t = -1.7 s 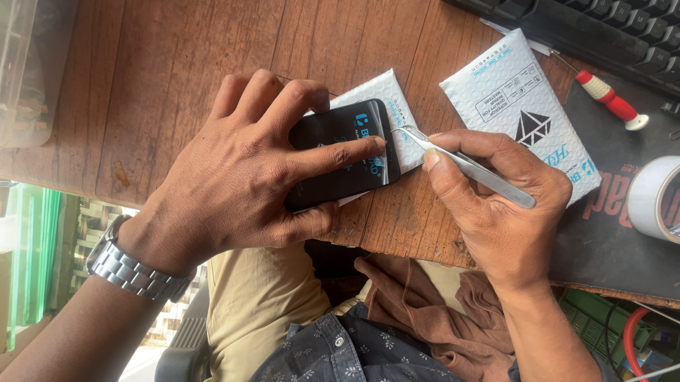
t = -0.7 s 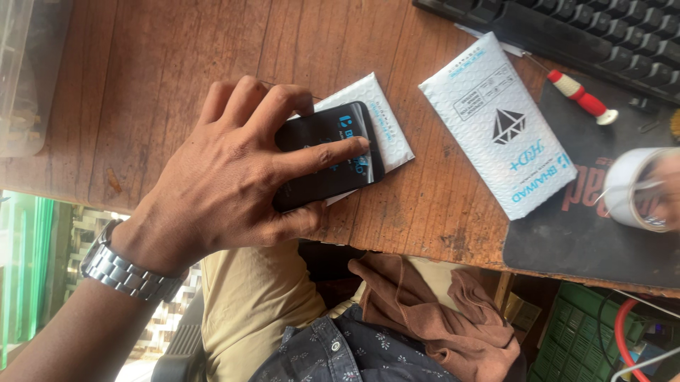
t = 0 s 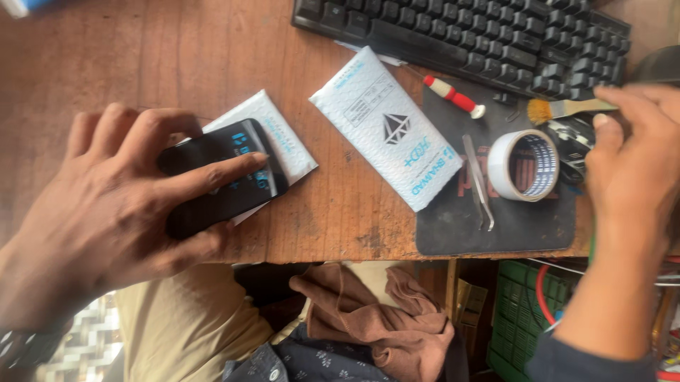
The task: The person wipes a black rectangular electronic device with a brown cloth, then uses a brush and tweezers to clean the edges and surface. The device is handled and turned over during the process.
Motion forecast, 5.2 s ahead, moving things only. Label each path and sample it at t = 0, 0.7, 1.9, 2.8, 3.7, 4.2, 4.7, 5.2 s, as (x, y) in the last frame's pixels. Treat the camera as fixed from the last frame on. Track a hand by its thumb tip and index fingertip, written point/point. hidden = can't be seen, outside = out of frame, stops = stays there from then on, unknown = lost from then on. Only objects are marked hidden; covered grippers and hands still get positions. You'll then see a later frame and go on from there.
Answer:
green-handled brush with orange bristles: (603, 105) hidden (332, 168) (327, 167) (309, 160) (312, 151) (422, 150) (303, 290)
left hand: (226, 248)/(252, 162) (234, 240)/(246, 165) (236, 237)/(252, 166) (239, 234)/(254, 165) (232, 233)/(247, 157) (236, 240)/(250, 162) (229, 238)/(251, 162) (226, 248)/(242, 152)
right hand: (594, 128)/(591, 104) (449, 196)/(442, 177) (323, 166)/(316, 144) (321, 165)/(312, 145) (304, 166)/(289, 138) (314, 161)/(302, 138) (411, 159)/(424, 143) (272, 277)/(249, 225)

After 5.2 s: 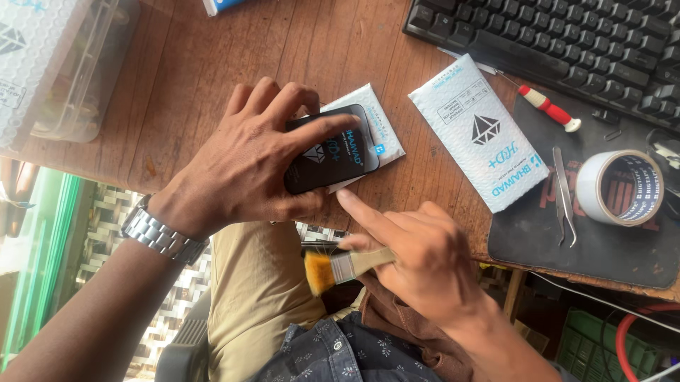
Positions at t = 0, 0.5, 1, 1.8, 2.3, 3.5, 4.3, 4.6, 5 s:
black smartphone: (317, 153) (313, 152) (314, 152) (314, 152) (314, 155) (325, 104) (327, 120) (313, 122) (306, 167)
green-handled brush with orange bristles: (382, 257) (369, 209) (392, 222) (384, 182) (400, 228) (439, 138) (437, 136) (434, 134) (432, 135)
left hand: (321, 205)/(356, 120) (330, 227)/(360, 120) (325, 210)/(359, 119) (319, 211)/(334, 80) (322, 212)/(331, 89) (295, 88)/(305, 63) (288, 105)/(310, 106) (270, 114)/(236, 70) (278, 211)/(337, 138)
right hand: (356, 238)/(350, 184) (348, 211)/(349, 140) (375, 216)/(373, 154) (388, 185)/(362, 114) (397, 227)/(376, 161) (387, 150)/(387, 151) (396, 131)/(394, 134) (385, 142)/(394, 148) (386, 173)/(393, 171)

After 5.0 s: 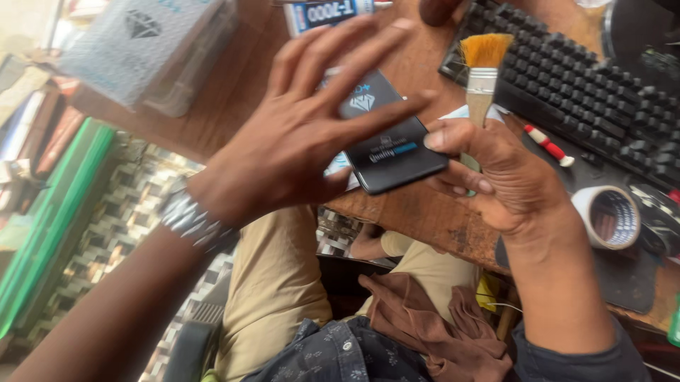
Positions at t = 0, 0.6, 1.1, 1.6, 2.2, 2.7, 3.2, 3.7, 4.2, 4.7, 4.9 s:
black smartphone: (385, 136) (343, 152) (334, 269) (333, 261) (347, 254) (338, 250) (337, 251) (341, 249) (368, 194) (362, 117) (362, 117)
green-handled brush with orange bristles: (477, 119) (512, 151) (490, 213) (460, 237) (472, 228) (462, 238) (450, 211) (486, 205) (531, 158) (472, 139) (459, 152)
left hand: (345, 177)/(422, 107) (335, 193)/(355, 120) (344, 294)/(361, 239) (348, 280)/(351, 223) (348, 284)/(358, 220) (343, 274)/(352, 215) (345, 282)/(353, 218) (347, 275)/(354, 216) (367, 233)/(376, 152) (353, 146)/(371, 88) (361, 141)/(380, 75)
right hand: (442, 143)/(445, 146) (517, 151)/(505, 132) (492, 221)/(449, 225) (413, 235)/(409, 224) (430, 207)/(421, 202) (398, 244)/(406, 225) (387, 244)/(393, 226) (426, 203)/(434, 190) (474, 161)/(486, 148) (429, 129)/(447, 120) (424, 142)/(442, 123)

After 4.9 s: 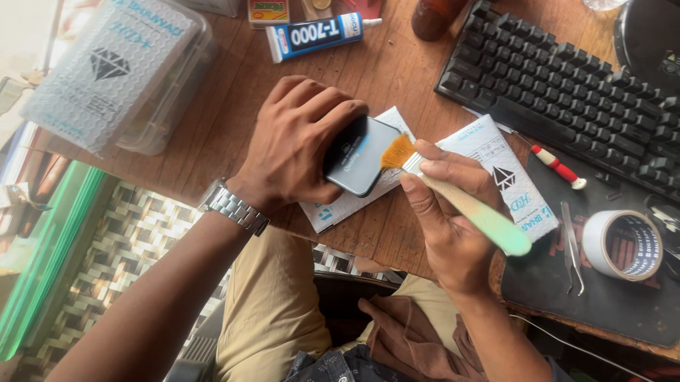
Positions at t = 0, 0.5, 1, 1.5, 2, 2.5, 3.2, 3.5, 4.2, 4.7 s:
green-handled brush with orange bristles: (453, 194) (454, 176) (467, 177) (459, 171) (451, 173) (446, 176) (452, 187) (441, 185) (432, 196) (451, 195)
right hand: (413, 182)/(433, 162) (410, 176)/(424, 159) (431, 173)/(443, 156) (417, 166)/(430, 144) (408, 168)/(420, 149) (408, 163)/(415, 144) (406, 179)/(410, 164) (399, 183)/(403, 165) (395, 184)/(397, 168) (432, 177)/(428, 165)

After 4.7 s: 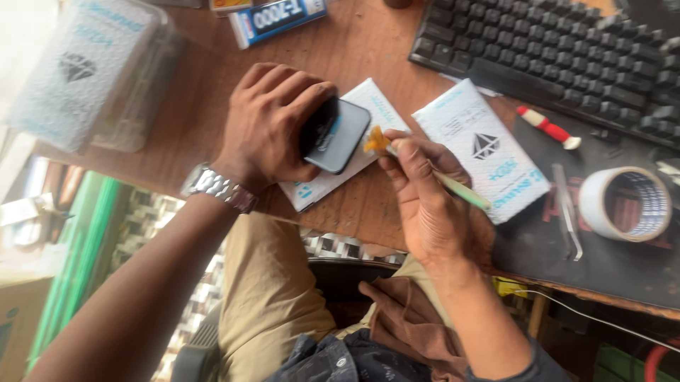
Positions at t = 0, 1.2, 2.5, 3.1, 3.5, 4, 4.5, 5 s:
green-handled brush with orange bristles: (430, 173) (408, 179) (417, 181) (423, 168) (426, 169) (422, 160) (409, 174) (438, 168)
right hand: (408, 156)/(404, 144) (369, 161)/(379, 136) (363, 161)/(374, 148) (368, 159)/(374, 145) (368, 160)/(376, 145) (369, 156)/(379, 142) (367, 175)/(370, 167) (397, 158)/(398, 149)

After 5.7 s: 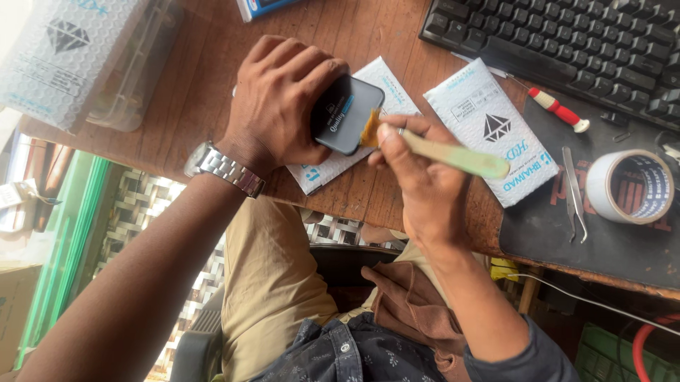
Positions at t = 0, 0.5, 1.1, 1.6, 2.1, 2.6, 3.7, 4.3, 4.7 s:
green-handled brush with orange bristles: (433, 150) (433, 144) (447, 154) (432, 140) (439, 146) (440, 163) (434, 160) (441, 154) (434, 165)
right hand: (384, 137)/(380, 124) (385, 140)/(383, 133) (396, 143)/(404, 123) (378, 139)/(383, 124) (394, 131)/(401, 112) (404, 149)/(417, 125) (379, 135)/(393, 119) (385, 128)/(405, 116) (381, 129)/(402, 119)

